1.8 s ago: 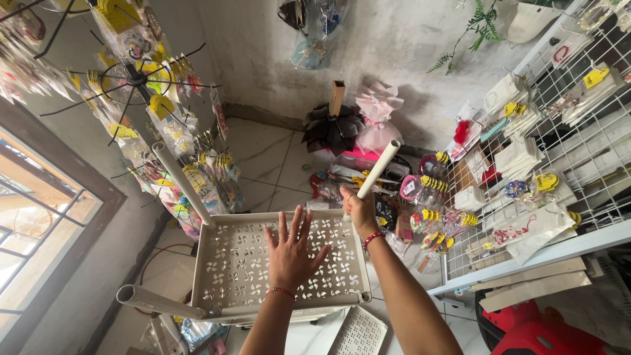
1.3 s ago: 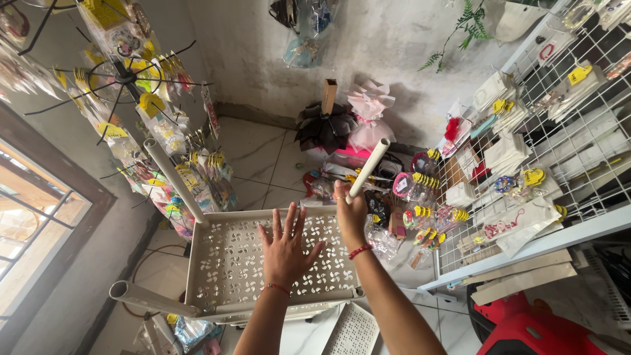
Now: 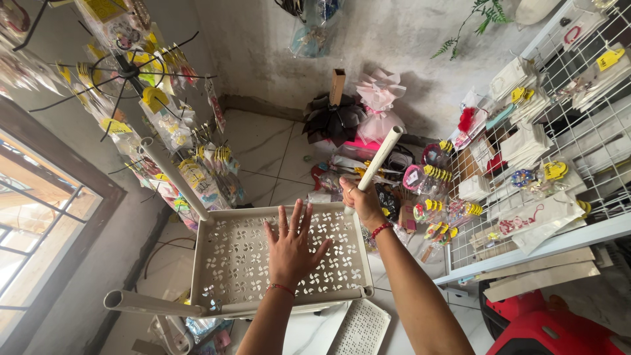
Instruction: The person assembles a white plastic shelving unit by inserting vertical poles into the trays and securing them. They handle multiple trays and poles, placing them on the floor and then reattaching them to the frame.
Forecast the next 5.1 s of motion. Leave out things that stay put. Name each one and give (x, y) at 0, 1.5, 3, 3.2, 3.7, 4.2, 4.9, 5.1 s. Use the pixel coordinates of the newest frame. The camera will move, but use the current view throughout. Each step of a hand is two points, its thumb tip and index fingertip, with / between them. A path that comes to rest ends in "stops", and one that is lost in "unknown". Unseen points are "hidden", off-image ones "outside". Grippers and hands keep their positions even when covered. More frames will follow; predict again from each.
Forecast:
white plastic shelving unit: (280, 257) (280, 261) (275, 263) (276, 263) (274, 270) stops
white plastic pole: (376, 165) (376, 163) (379, 171) (383, 173) (390, 185) (386, 182) (387, 194) (395, 200)
left hand: (328, 242)/(307, 204) (327, 243)/(306, 206) (329, 248)/(307, 210) (328, 254)/(309, 214) (329, 263)/(312, 222) stops
right hand: (343, 178)/(355, 198) (348, 177)/(349, 193) (356, 178)/(349, 203) (358, 183)/(352, 203) (356, 198)/(362, 219) (351, 200)/(362, 220) (367, 196)/(355, 217) (368, 198)/(359, 221)

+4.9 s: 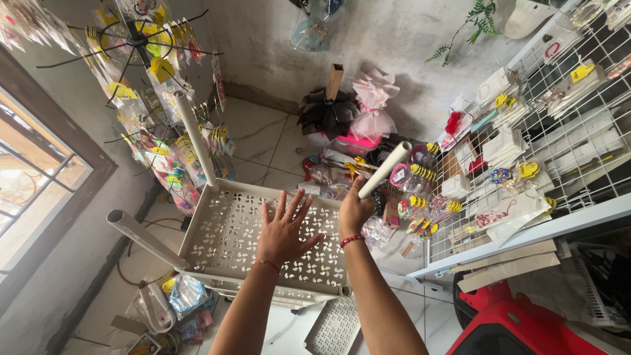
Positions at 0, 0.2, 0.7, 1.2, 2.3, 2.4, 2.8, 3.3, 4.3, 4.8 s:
white plastic pole: (380, 176) (386, 180) (395, 149) (380, 155) (318, 181) (308, 188) (275, 229) (265, 245) (265, 256) (259, 260)
left hand: (322, 236)/(310, 196) (323, 236)/(309, 196) (322, 238)/(310, 198) (321, 237)/(310, 198) (292, 256)/(286, 239) (286, 262)/(281, 246) (262, 289)/(260, 271) (238, 303)/(231, 280) (194, 289)/(173, 268) (195, 276)/(184, 254)
right hand: (360, 175)/(347, 196) (361, 177)/(351, 199) (364, 174)/(368, 192) (349, 180)/(358, 200) (307, 214)/(319, 236) (303, 220)/(316, 240) (292, 259)/(305, 256) (296, 263)/(300, 250) (301, 266)/(293, 254) (278, 263)/(273, 252)

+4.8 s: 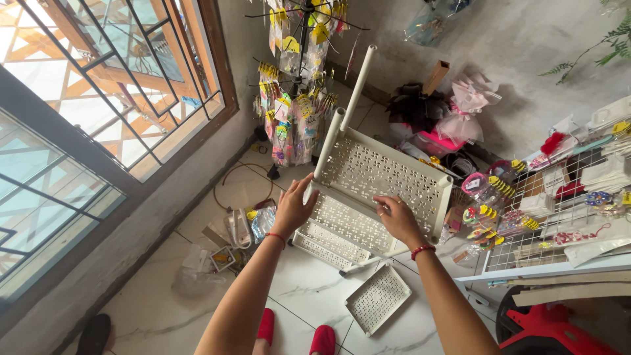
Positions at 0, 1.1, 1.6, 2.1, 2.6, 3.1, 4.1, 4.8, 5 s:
white plastic shelving unit: (380, 187) (381, 187) (385, 188) (386, 187) (391, 186) stops
white plastic pole: (328, 144) (327, 149) (331, 148) (330, 144) (339, 145) (341, 149) (339, 151) (346, 152) (348, 154)
left hand: (317, 194)/(312, 175) (318, 187)/(317, 174) (319, 191)/(317, 173) (318, 169)/(321, 160) (328, 167)/(331, 167) (329, 171)/(331, 178) (330, 172)/(335, 172) stops
right hand: (379, 207)/(375, 198) (310, 173)/(317, 167) (317, 156)/(314, 174) (318, 156)/(311, 174) (328, 151)/(321, 173) (327, 157)/(324, 179) (324, 160)/(320, 167) (331, 165)/(323, 176) (331, 165)/(324, 178)

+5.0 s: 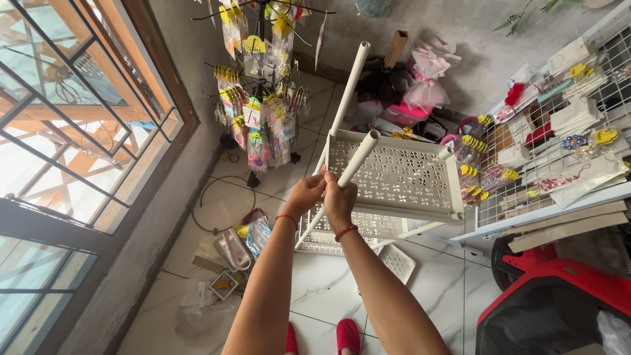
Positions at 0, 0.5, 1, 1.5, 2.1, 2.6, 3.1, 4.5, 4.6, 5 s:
white plastic pole: (355, 164) (354, 165) (352, 168) (351, 166) (353, 163) (353, 165) (345, 162) stops
left hand: (327, 179)/(329, 174) (327, 181)/(330, 177) (327, 184)/(330, 178) (325, 182)/(326, 175) (325, 187)/(326, 171) (329, 220)/(318, 194) (341, 208)/(318, 188) (341, 200)/(316, 188) (340, 200)/(315, 186) (336, 200)/(319, 184)
right hand: (330, 173)/(325, 188) (324, 179)/(328, 197) (329, 176)/(327, 187) (331, 172)/(323, 189) (324, 183)/(335, 198) (325, 175)/(326, 188) (315, 174)/(321, 194) (317, 180)/(329, 195) (318, 180)/(324, 192) (319, 173)/(328, 194)

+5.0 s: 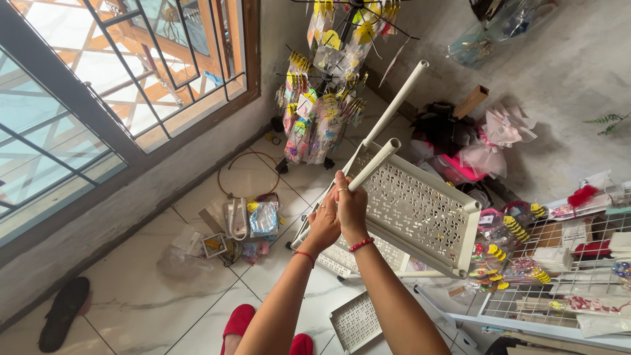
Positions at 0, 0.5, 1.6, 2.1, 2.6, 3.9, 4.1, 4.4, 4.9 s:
white plastic shelving unit: (410, 212) (410, 212) (412, 212) (411, 209) (402, 223) (407, 222) stops
white plastic pole: (370, 169) (371, 170) (377, 172) (373, 164) (356, 160) (361, 163) (362, 162) (366, 164) (368, 151)
left hand: (346, 208)/(338, 187) (345, 209)/(336, 187) (347, 208)/(336, 186) (346, 207)/(336, 186) (332, 200)/(328, 185) (338, 204)/(333, 184) (338, 205)/(332, 180) (340, 202)/(333, 180) (337, 198)/(332, 183)
right hand: (341, 173)/(339, 197) (337, 179)/(341, 198) (339, 182)/(346, 200) (338, 178)/(342, 195) (324, 172)/(328, 189) (334, 165)/(326, 187) (334, 164)/(327, 186) (335, 166)/(331, 187) (328, 168)/(340, 188)

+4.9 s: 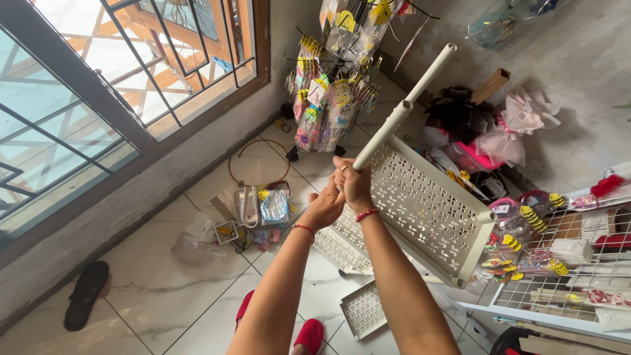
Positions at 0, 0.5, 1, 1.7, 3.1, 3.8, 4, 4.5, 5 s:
white plastic shelving unit: (422, 210) (420, 205) (417, 208) (412, 208) (407, 218) (407, 213) (407, 213) (415, 202) (419, 208)
white plastic pole: (379, 140) (373, 129) (366, 109) (370, 162) (426, 248) (451, 250) stops
left hand: (346, 189)/(341, 173) (348, 192)/(341, 176) (346, 194)/(341, 175) (347, 199)/(338, 179) (345, 205)/(338, 187) (337, 184)/(338, 188) (343, 183)/(336, 196) (350, 193)/(346, 204) (358, 212)/(353, 220)
right hand: (337, 158)/(349, 178) (335, 158)/(352, 177) (341, 145)/(349, 159) (370, 181)/(375, 184) (426, 243)/(419, 232) (405, 259)/(410, 248) (410, 265)/(410, 250) (434, 250)/(432, 232) (443, 250)/(442, 236)

